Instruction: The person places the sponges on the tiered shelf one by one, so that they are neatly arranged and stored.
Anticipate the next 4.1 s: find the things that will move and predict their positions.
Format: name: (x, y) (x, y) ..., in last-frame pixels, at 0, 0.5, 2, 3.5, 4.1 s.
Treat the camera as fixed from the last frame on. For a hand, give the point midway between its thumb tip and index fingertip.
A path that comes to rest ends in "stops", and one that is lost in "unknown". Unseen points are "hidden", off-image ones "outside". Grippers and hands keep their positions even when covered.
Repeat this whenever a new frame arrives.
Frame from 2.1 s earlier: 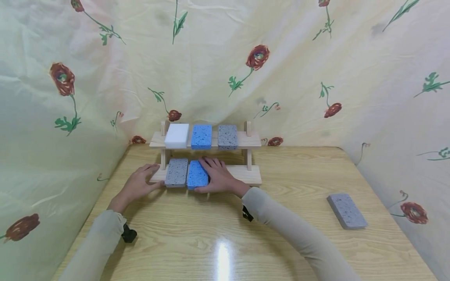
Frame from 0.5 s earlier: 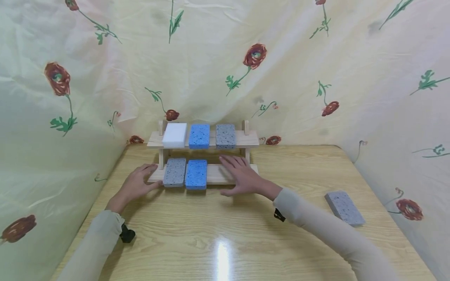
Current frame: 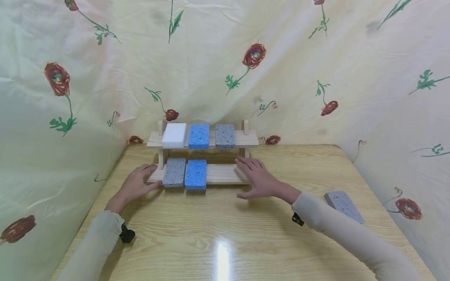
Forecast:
right hand: (244, 178) (263, 181) (314, 194) (344, 208) (347, 208)

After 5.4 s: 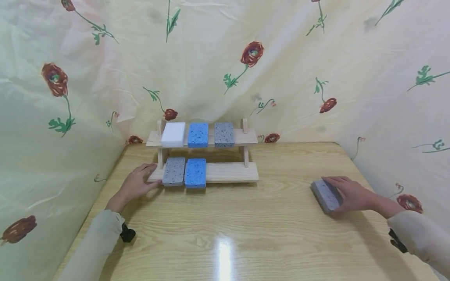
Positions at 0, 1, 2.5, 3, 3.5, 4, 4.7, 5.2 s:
gray speckled sponge: (329, 195) (316, 189) (294, 181) (284, 177) (276, 174) (269, 174) (260, 172) (254, 170)
right hand: (333, 197) (322, 190) (299, 181) (290, 177) (282, 175) (275, 174) (265, 172) (259, 171)

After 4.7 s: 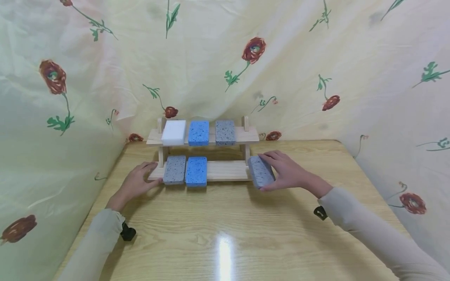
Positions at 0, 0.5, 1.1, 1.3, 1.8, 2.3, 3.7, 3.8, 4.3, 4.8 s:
gray speckled sponge: (262, 171) (256, 169) (249, 168) (247, 167) (241, 167) (237, 167) (228, 167) stops
right hand: (267, 171) (261, 169) (255, 168) (252, 167) (247, 166) (242, 167) (233, 167) stops

